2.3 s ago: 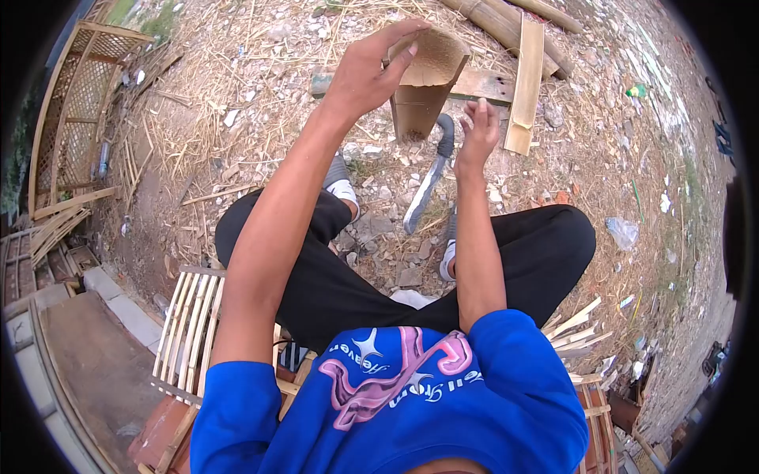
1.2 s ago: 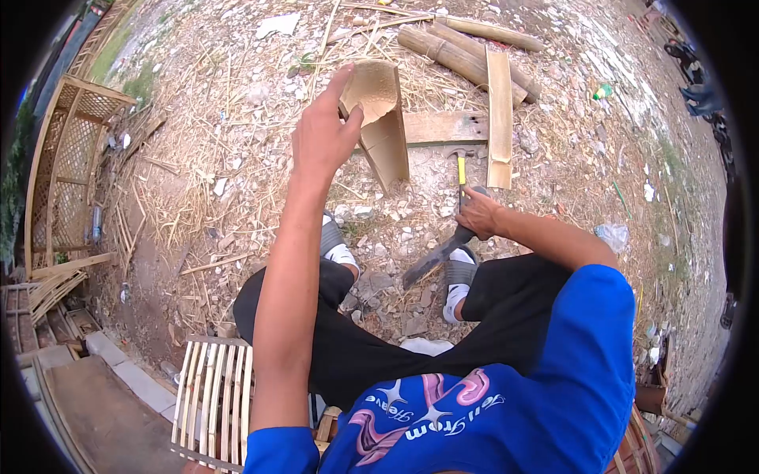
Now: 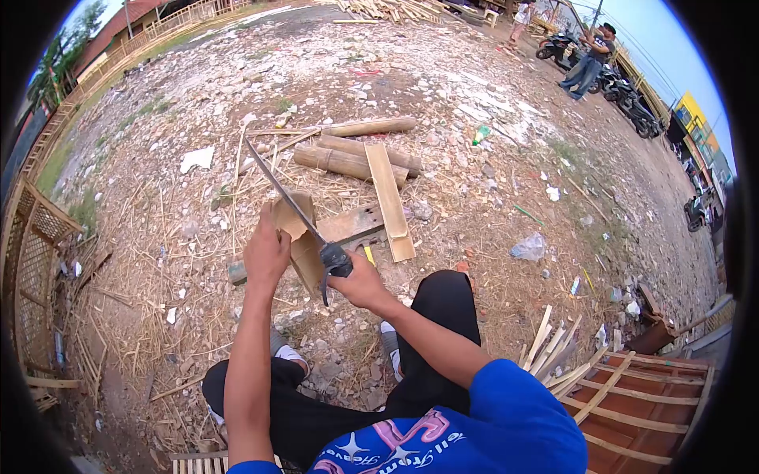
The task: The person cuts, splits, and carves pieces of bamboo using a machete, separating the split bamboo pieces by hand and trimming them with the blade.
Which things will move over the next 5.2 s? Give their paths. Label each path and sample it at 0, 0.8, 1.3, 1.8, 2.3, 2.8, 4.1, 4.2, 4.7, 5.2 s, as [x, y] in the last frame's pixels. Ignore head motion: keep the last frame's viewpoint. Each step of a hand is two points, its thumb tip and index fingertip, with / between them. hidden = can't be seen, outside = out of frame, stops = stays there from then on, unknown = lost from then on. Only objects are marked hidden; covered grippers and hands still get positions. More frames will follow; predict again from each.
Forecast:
left hand: [282, 232]/[267, 204] [281, 237]/[264, 207] [284, 234]/[268, 204] [286, 234]/[270, 203] [295, 229]/[279, 207] [291, 228]/[270, 215] stops

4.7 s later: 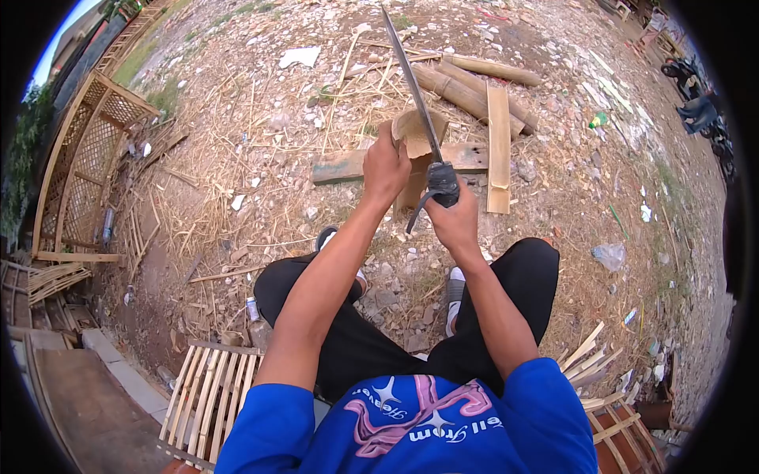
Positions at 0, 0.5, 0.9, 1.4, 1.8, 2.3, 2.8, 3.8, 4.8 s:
half-split hollow bamboo section: [416, 149] [416, 151] [422, 114] [444, 152] [446, 150] [443, 151] [451, 145] [471, 105] [481, 111]
machete with black wrapped handle: [425, 118] [423, 125] [455, 118] [459, 143] [460, 139] [463, 141] [463, 139] [496, 102] [509, 115]
left hand: [403, 141]/[391, 128] [402, 143]/[386, 125] [409, 97]/[386, 71] [444, 170]/[424, 141] [437, 144]/[427, 134] [436, 147]/[428, 137] [450, 143]/[439, 135] [468, 132]/[446, 101] [473, 102]/[471, 95]
right hand: [423, 194]/[434, 183] [422, 198]/[432, 187] [432, 178]/[443, 161] [446, 209]/[451, 200] [446, 203]/[453, 196] [459, 210]/[461, 196] [454, 213]/[458, 204] [482, 155]/[486, 151] [506, 168]/[511, 164]

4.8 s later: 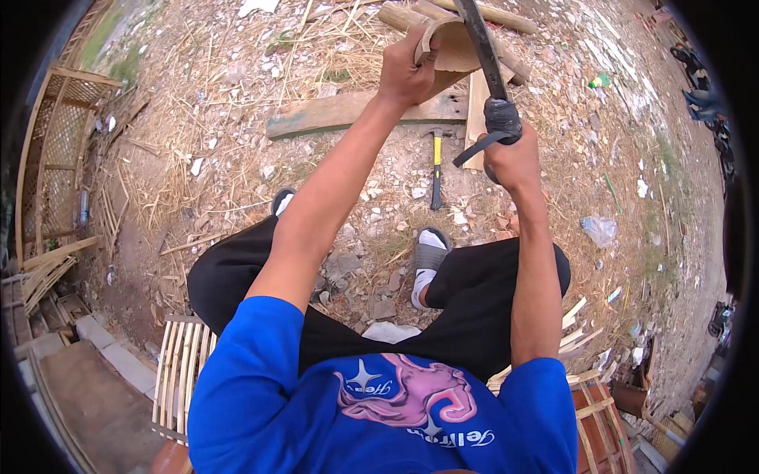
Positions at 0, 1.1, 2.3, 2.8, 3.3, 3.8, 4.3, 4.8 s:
half-split hollow bamboo section: [448, 57] hidden [460, 60] [455, 52] [429, 47] [407, 44] [416, 44] [412, 35]
machete with black wrapped handle: [489, 65] hidden [498, 63] [487, 41] [455, 43] [428, 47] [435, 53] [435, 27]

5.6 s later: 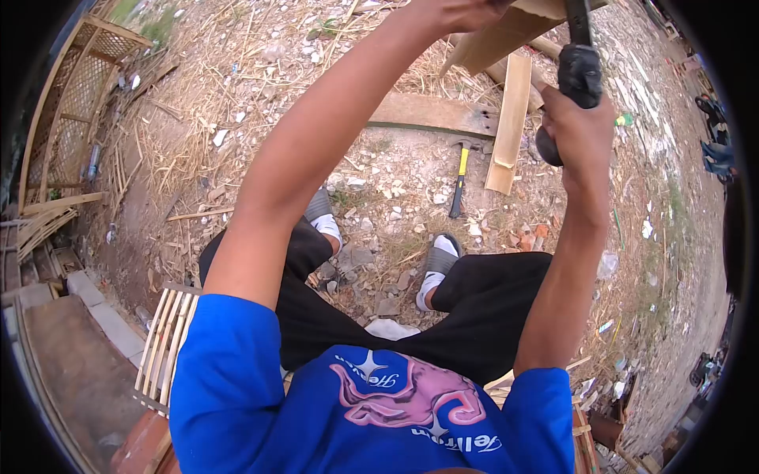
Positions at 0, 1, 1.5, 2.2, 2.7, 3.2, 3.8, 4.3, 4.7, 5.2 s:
half-split hollow bamboo section: hidden [478, 54] [442, 25] [472, 51] [439, 56] [438, 71] [449, 75] [448, 88] [435, 92] [439, 100]
machete with black wrapped handle: hidden [508, 65] [490, 12] [525, 46] [490, 52] [492, 63] [512, 70] [510, 84] [496, 85] [497, 95]
hammer with yellow and black handle: [461, 175] [461, 175] [461, 175] [461, 175] [461, 175] [461, 175] [467, 198] [464, 207] [472, 211] [483, 216]
flat wooden plank with green paint marks: [401, 110] [401, 110] [393, 95] [394, 126] [390, 128] [403, 137] stops

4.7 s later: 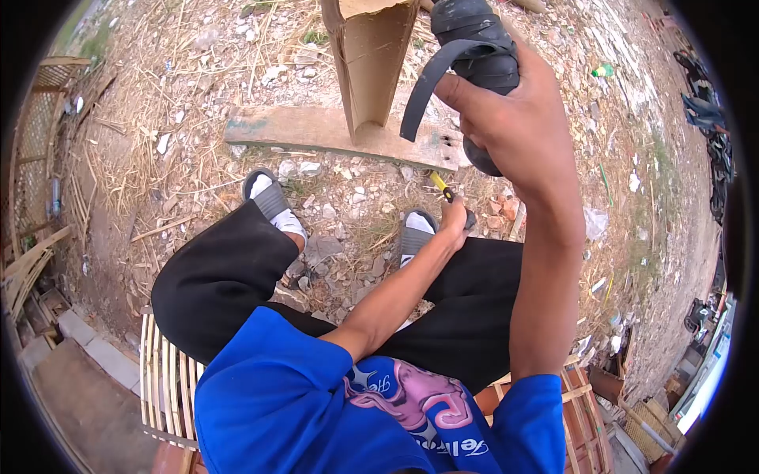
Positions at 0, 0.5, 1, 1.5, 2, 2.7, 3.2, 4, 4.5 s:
half-split hollow bamboo section: [370, 57] [373, 71] [362, 77] [352, 75] [385, 57] [446, 90] [426, 54] [418, 53] outside
machete with black wrapped handle: [470, 36] [474, 52] [466, 55] [442, 65] [475, 49] [488, 44] [474, 26] [462, 35] hidden
hammer with yellow and black handle: [445, 190] [459, 200] [461, 205] [448, 201] [468, 207] [493, 216] stops
left hand: [457, 195]/[457, 202] [476, 196]/[472, 205] [469, 199]/[466, 212] [448, 206]/[450, 217] [527, 211]/[525, 207] [389, 132]/[349, 54] [390, 83]/[382, 51] [396, 71]/[390, 51] unknown
right hand: [434, 80]/[450, 68] [445, 88]/[447, 44] [423, 88]/[429, 46] [405, 93]/[404, 46] [443, 99]/[453, 80] [450, 188]/[467, 160] [425, 168]/[443, 140] [423, 168]/[443, 146] unknown

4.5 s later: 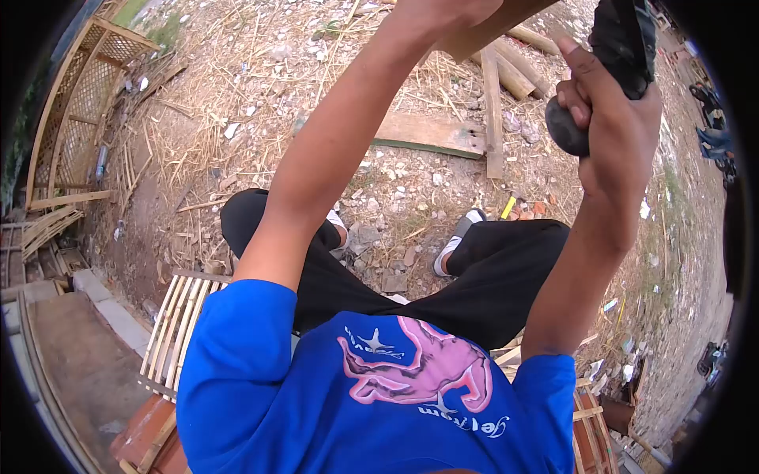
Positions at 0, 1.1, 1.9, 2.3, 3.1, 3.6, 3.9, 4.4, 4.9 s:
half-split hollow bamboo section: [498, 24] [502, 25] [450, 55] [475, 74] [480, 83] [483, 90] [475, 76] [461, 79] [455, 101]
machete with black wrapped handle: [621, 41] [592, 27] [463, 55] [493, 72] [507, 91] [515, 102] [488, 80] [480, 80] [461, 118]
left hand: outside [475, 61]/[448, 18] [436, 77]/[430, 59] [449, 93]/[452, 71] unknown
right hand: [550, 48]/[560, 64] [501, 69]/[507, 77] [451, 115]/[456, 111] [469, 132]/[476, 134] unknown

